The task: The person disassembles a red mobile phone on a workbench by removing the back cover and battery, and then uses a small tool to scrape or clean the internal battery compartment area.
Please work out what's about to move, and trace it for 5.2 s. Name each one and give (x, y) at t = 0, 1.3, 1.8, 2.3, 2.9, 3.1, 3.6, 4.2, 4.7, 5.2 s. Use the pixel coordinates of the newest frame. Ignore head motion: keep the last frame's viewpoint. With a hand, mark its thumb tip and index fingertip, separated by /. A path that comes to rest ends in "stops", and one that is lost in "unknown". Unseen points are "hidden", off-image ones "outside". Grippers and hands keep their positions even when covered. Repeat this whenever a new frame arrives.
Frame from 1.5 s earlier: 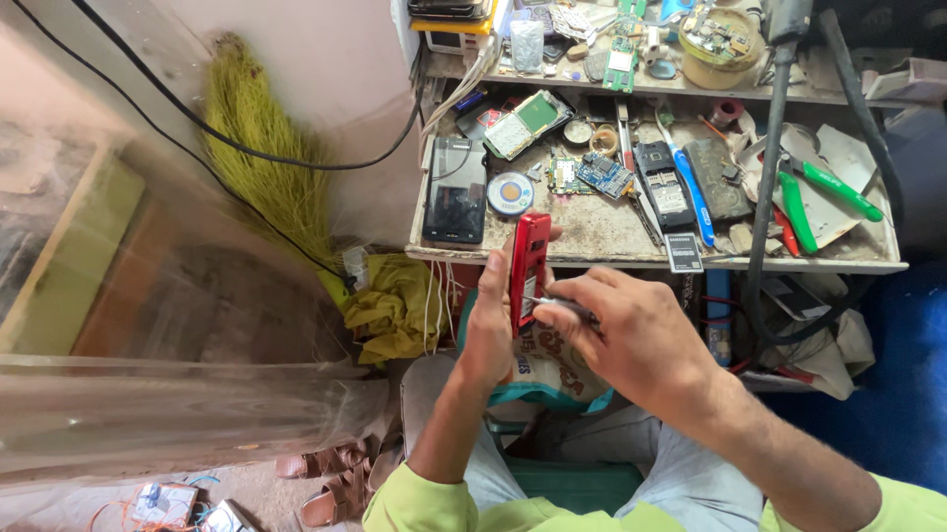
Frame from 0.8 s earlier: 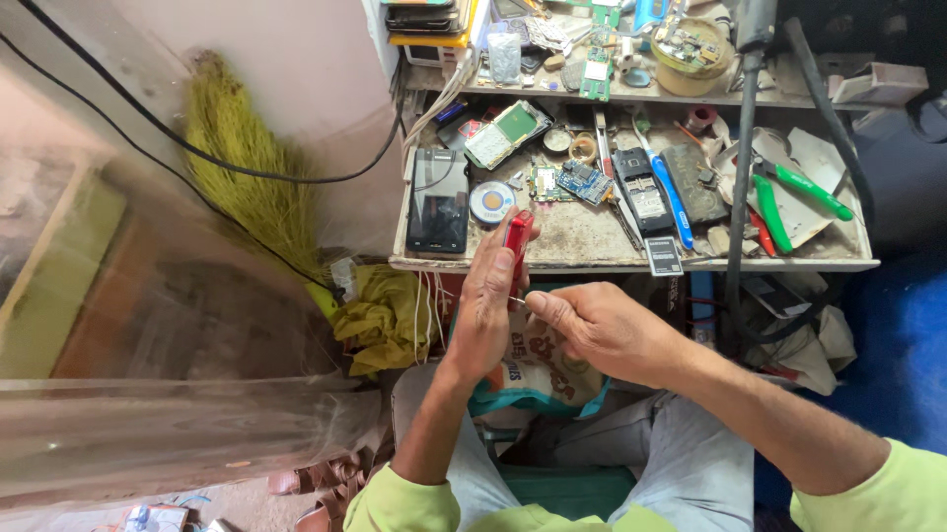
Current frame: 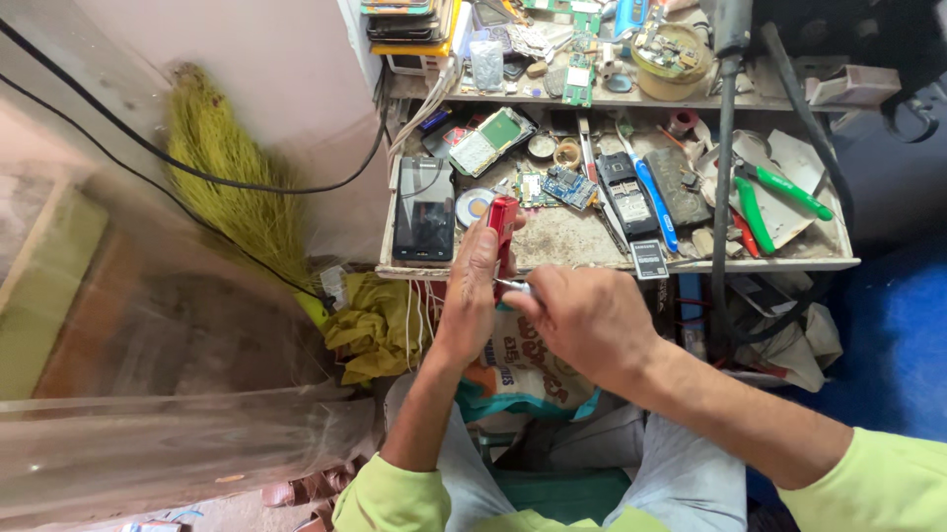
red mobile phone: (500, 248) (494, 245) (490, 237) (486, 229) (486, 226) (482, 226) (470, 223) (473, 222) (470, 222) (434, 224)
small precision screwdriver: (527, 288) (529, 276) (529, 265) (531, 255) (527, 246) (530, 246) (535, 235) (522, 233) (522, 237) (533, 233)
left hand: (482, 232)/(518, 217) (466, 225)/(516, 214) (455, 222)/(502, 203) (454, 209)/(498, 191) (455, 206)/(502, 196) (451, 205)/(500, 196) (420, 203)/(481, 186) (423, 204)/(486, 189) (432, 203)/(493, 196) (406, 206)/(459, 202)
right hand: (511, 300)/(540, 294) (511, 274)/(513, 274) (516, 252)/(514, 265) (503, 270)/(516, 253) (509, 244)/(507, 243) (515, 258)/(520, 251) (510, 245)/(505, 240) (489, 245)/(489, 237) (494, 248)/(494, 236) (523, 247)/(528, 228)

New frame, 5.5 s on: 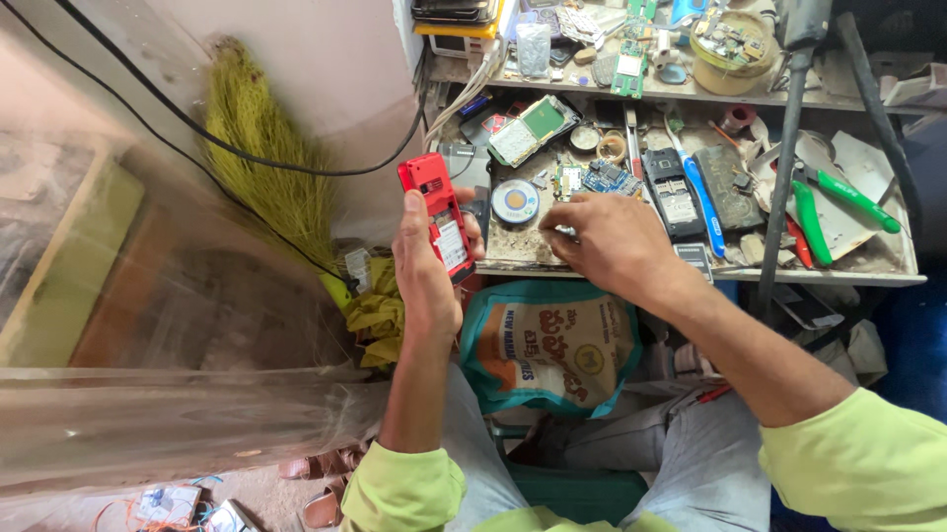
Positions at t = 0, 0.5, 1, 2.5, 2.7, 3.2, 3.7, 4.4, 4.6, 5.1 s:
red mobile phone: (438, 216) (442, 224) (435, 254) (506, 240) (513, 239) (514, 238) (527, 238) (530, 235) (530, 234) (531, 226)
small precision screwdriver: (568, 232) (642, 257) (724, 284) (594, 267) (589, 268) (586, 272) (578, 267) (565, 265) (562, 266) (571, 261)
flat black and silver phone battery: (694, 260) (694, 260) (699, 260) (712, 181) stops
left hand: (403, 196)/(465, 196) (412, 203)/(465, 208) (405, 232)/(458, 234) (456, 219)/(525, 224) (466, 225)/(531, 225) (483, 226)/(530, 222) (511, 229)/(540, 232) (517, 221)/(541, 231) (517, 218)/(539, 236) (520, 213)/(540, 222)
right hand: (550, 238)/(547, 231) (530, 219)/(533, 214) (701, 293)/(710, 257) (571, 275)/(578, 250) (571, 278)/(575, 253) (574, 282)/(571, 249) (567, 278)/(570, 260) (562, 258)/(565, 288) (557, 279)/(579, 271) (558, 271)/(583, 262)

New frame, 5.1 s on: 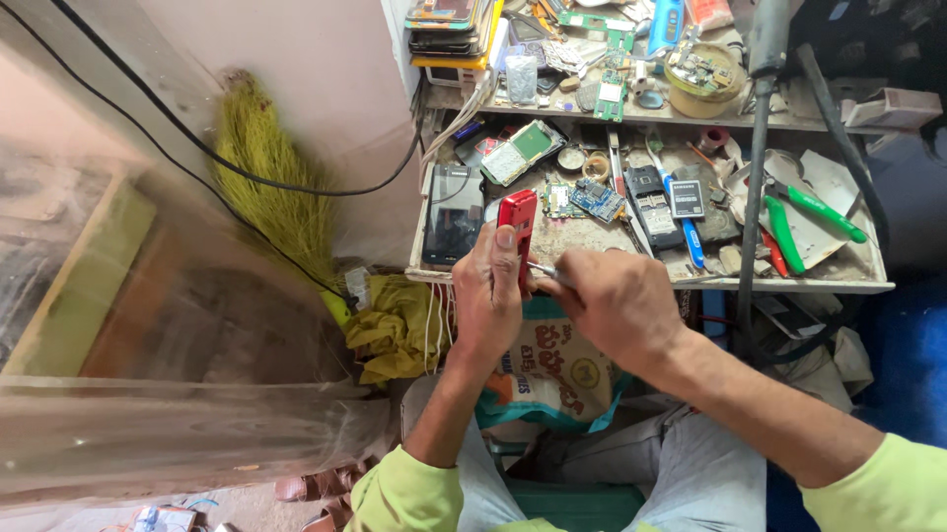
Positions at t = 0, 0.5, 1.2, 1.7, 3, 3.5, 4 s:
red mobile phone: (516, 242) (509, 236) (504, 227) (513, 232) (517, 230) (504, 215) (438, 220)
small precision screwdriver: (556, 275) (559, 267) (558, 254) (559, 260) (564, 253) hidden hidden
left hand: (505, 229)/(526, 238) (499, 226)/(518, 231) (489, 209)/(513, 222) (498, 219)/(529, 229) (500, 213)/(531, 223) (491, 219)/(512, 221) (418, 224)/(447, 222)
right hand: (544, 284)/(568, 276) (540, 272)/(558, 266) (536, 255)/(543, 236) (552, 251)/(555, 258) (551, 252)/(554, 253) (560, 248)/(568, 242) (399, 332)/(407, 325)

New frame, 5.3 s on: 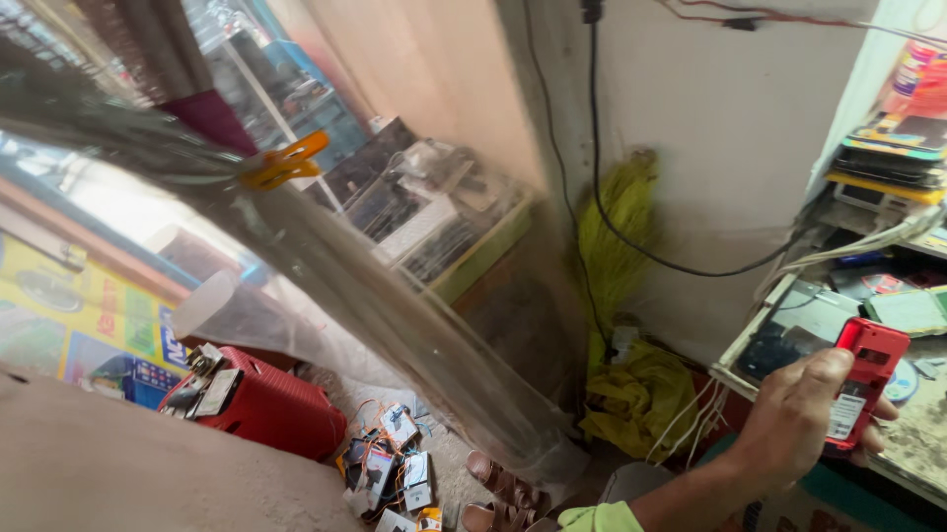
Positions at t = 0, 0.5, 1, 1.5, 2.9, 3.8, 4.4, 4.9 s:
red mobile phone: (861, 384) (867, 378) (899, 381) (894, 393) (924, 421) (931, 401) (937, 386) (937, 387)
small precision screwdriver: hidden hidden outside outside outside (917, 489) (926, 486) (934, 484)
left hand: (829, 350)/(870, 384) (836, 351)/(878, 381) (878, 352)/(928, 386) (861, 348)/(937, 392) (907, 380)/outside (918, 369)/outside (926, 354)/outside (919, 357)/outside

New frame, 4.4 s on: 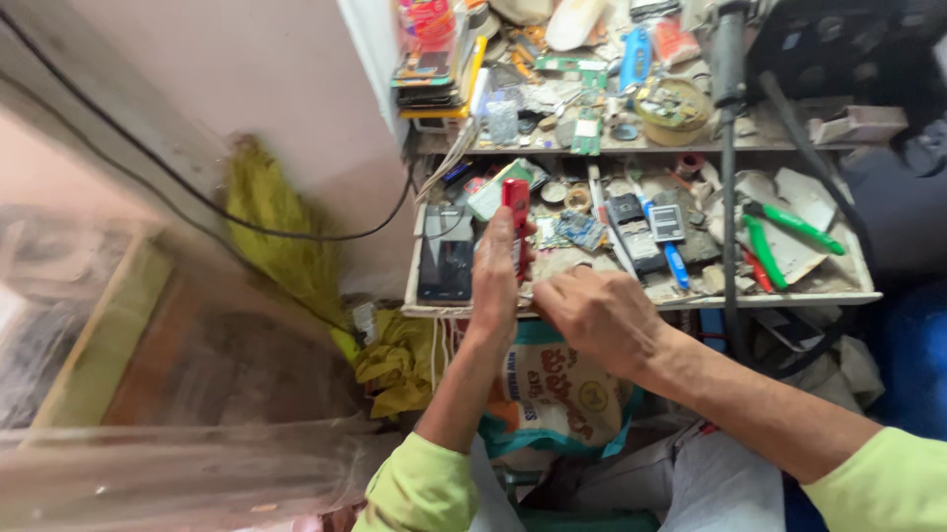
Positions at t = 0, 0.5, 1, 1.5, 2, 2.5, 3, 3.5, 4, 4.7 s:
red mobile phone: (515, 233) (516, 233) (511, 244) (510, 247) (511, 241) (513, 234) (510, 234) (453, 233) (439, 259) (455, 249)
small precision screwdriver: (541, 304) (544, 299) (541, 298) (540, 297) (553, 300) (550, 291) (556, 288) (567, 267) (562, 274) (554, 287)
left hand: (496, 217)/(529, 228) (496, 221)/(531, 225) (496, 229)/(517, 216) (495, 228)/(513, 215) (494, 222)/(519, 216) (496, 214)/(520, 206) (493, 216)/(519, 211) (426, 216)/(461, 212) (405, 239)/(452, 241) (417, 236)/(466, 224)
right hand: (537, 313)/(553, 301) (531, 301)/(551, 302) (531, 297)/(540, 297) (524, 302)/(554, 301) (529, 309)/(549, 290) (533, 295)/(537, 283) (536, 303)/(545, 280) (554, 274)/(557, 262) (524, 280)/(533, 278) (537, 298)/(529, 277)

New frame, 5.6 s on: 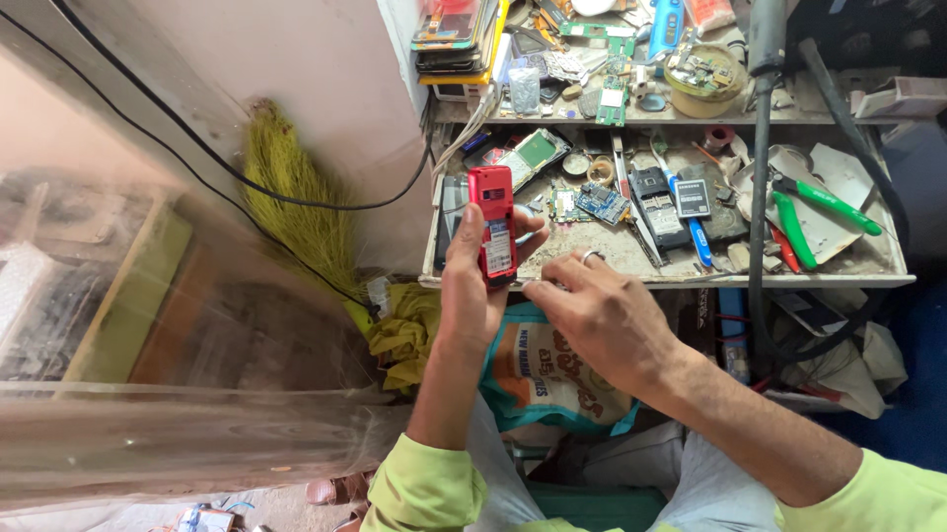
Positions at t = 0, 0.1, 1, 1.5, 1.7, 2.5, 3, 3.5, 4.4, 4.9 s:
red mobile phone: (493, 226) (495, 228) (505, 228) (517, 267) (564, 295) (533, 319) (531, 298) (531, 292) stops
small precision screwdriver: (539, 290) (541, 290) (559, 293) (576, 251) (606, 238) (578, 293) (579, 298) (585, 293) (593, 290) (595, 290)
left hand: (463, 209)/(510, 212) (465, 212)/(511, 215) (485, 217)/(514, 205) (549, 285)/(521, 225) (520, 311)/(516, 247) (542, 310)/(525, 250) (548, 311)/(532, 254) (546, 303)/(532, 243) stops
right hand: (546, 308)/(534, 287) (541, 309)/(534, 285) (546, 311)/(559, 286) (563, 256)/(552, 260) (580, 253)/(566, 239) (567, 306)/(563, 275) (569, 309)/(558, 281) (573, 307)/(565, 275) stops

